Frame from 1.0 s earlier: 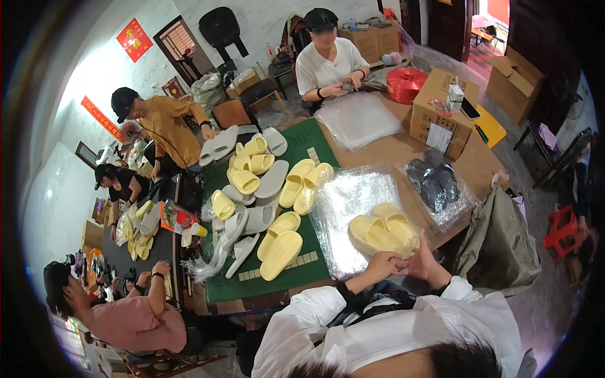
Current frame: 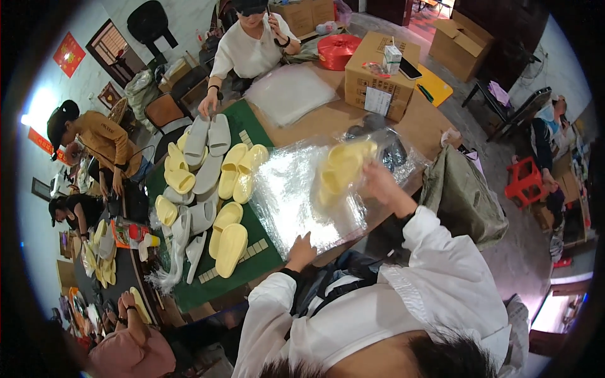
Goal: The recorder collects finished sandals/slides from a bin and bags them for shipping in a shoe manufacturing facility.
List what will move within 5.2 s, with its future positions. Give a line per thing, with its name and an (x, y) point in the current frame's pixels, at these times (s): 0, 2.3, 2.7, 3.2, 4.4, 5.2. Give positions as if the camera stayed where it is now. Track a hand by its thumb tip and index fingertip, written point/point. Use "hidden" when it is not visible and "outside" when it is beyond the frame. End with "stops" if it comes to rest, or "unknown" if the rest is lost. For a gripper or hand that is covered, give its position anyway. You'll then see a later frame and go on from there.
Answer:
bagged pair of yellow slides: (345, 168) (354, 129) stops
pair of yellow slides: (228, 240) (236, 237) (233, 237) (235, 232) (315, 193) (319, 195)
left hand: (313, 247)/(307, 232) (249, 258)/(237, 246) (255, 252)/(239, 234) (240, 240)/(238, 231) (303, 197)/(310, 197) (315, 260)/(315, 249)
right hand: (365, 165)/(359, 161) (328, 249)/(324, 231) (328, 249)/(324, 231) (326, 250)/(320, 233) (353, 212)/(354, 202) (311, 203)/(313, 195)

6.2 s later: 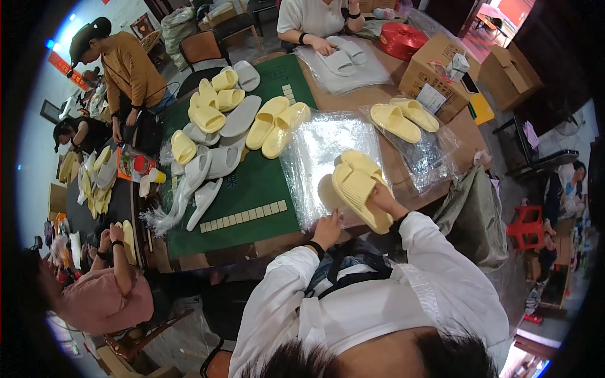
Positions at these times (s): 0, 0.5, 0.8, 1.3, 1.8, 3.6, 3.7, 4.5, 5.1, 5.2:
pair of yellow slides: (362, 189) (392, 227) (376, 234) (375, 229) (380, 212) (411, 206) (429, 222) (440, 268) (447, 269) (446, 262)
clear plastic bag: (333, 170) (338, 168) (341, 168) (342, 168) (336, 166) (410, 215) (425, 231) (439, 267) (441, 271) (441, 266)
pair of yellow slides: hidden hidden hidden hidden hidden (244, 188) (251, 183) (310, 161) stops
left hand: (338, 227)/(341, 216) (342, 210)/(341, 191) (334, 204)/(341, 194) (334, 197)/(335, 193) (349, 204)/(353, 190) (253, 189)/(245, 183) (244, 195)/(241, 189) (413, 257)/(404, 239) (426, 285)/(430, 275) (432, 277)/(436, 268)
right hand: (368, 193)/(365, 185) (400, 226)/(395, 220) (384, 233)/(380, 230) (376, 234)/(374, 226) (377, 221)/(376, 211) (411, 212)/(423, 202) (414, 221)/(425, 211) (442, 272)/(448, 271) (440, 272)/(448, 266) (442, 280)/(448, 272)

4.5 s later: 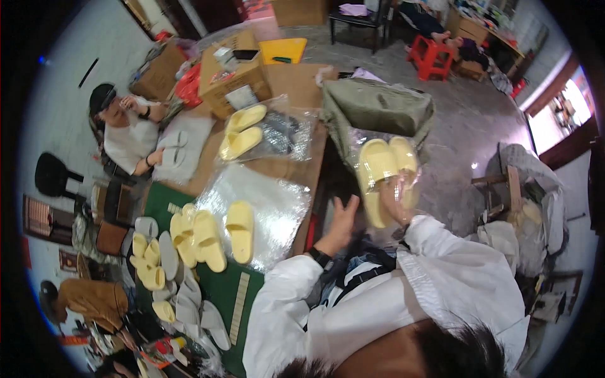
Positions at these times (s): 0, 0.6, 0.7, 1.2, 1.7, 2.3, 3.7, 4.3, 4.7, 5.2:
bagged pair of yellow slides: (243, 132) (243, 132) (243, 132) (243, 132) (243, 132) (243, 132) (248, 134) (243, 134) (309, 106) (372, 100)
bagged pair of black slides: (278, 133) (278, 133) (278, 133) (278, 133) (278, 133) (278, 133) (278, 133) (274, 131) (332, 113) (401, 117)
pair of yellow slides: (388, 177) (395, 170) (387, 168) (389, 150) (395, 141) (360, 140) hidden hidden hidden hidden
clear plastic bag: (388, 177) (397, 174) (391, 172) (398, 156) (399, 144) (375, 137) hidden hidden hidden hidden
left hand: (351, 202)/(336, 198) (393, 201)/(388, 190) (389, 191)/(385, 180) (391, 169)/(389, 161) (365, 172)/(373, 161) (350, 181)/(350, 182) (356, 179)/(356, 173) (354, 182)/(352, 175) (346, 188)/(351, 182) (349, 186)/(350, 185)
right hand: (393, 176)/(397, 170) (394, 178)/(394, 166) (402, 180)/(399, 170) (402, 177)/(403, 147) (419, 155)/(418, 146) (376, 149)/(370, 133) (282, 130)/(285, 134) (283, 141)/(282, 141) (352, 87)/(348, 89) (387, 109)/(384, 110)

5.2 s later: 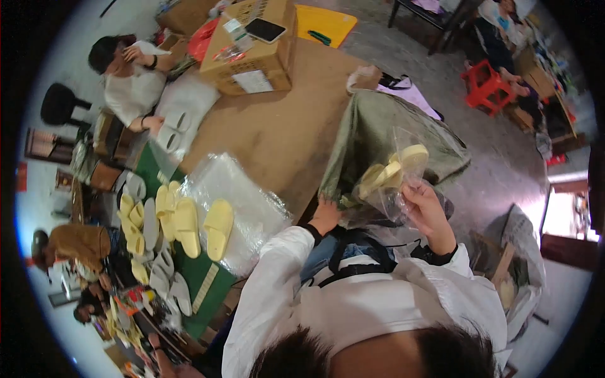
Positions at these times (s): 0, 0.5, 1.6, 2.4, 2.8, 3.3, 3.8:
bagged pair of yellow slides: (392, 172) (346, 168) hidden hidden hidden hidden hidden
bagged pair of black slides: (416, 203) (365, 190) hidden hidden hidden hidden hidden
left hand: (337, 215)/(340, 212) (341, 218)/(339, 219) (281, 271)/(274, 261) (300, 313)/(297, 312) (370, 324)/(369, 323) (392, 323)/(387, 322) outside
right hand: (406, 187)/(402, 184) (374, 152)/(375, 154) (265, 230)/(263, 224) (240, 313)/(240, 313) (324, 367)/(323, 366) (356, 377)/(353, 374) outside

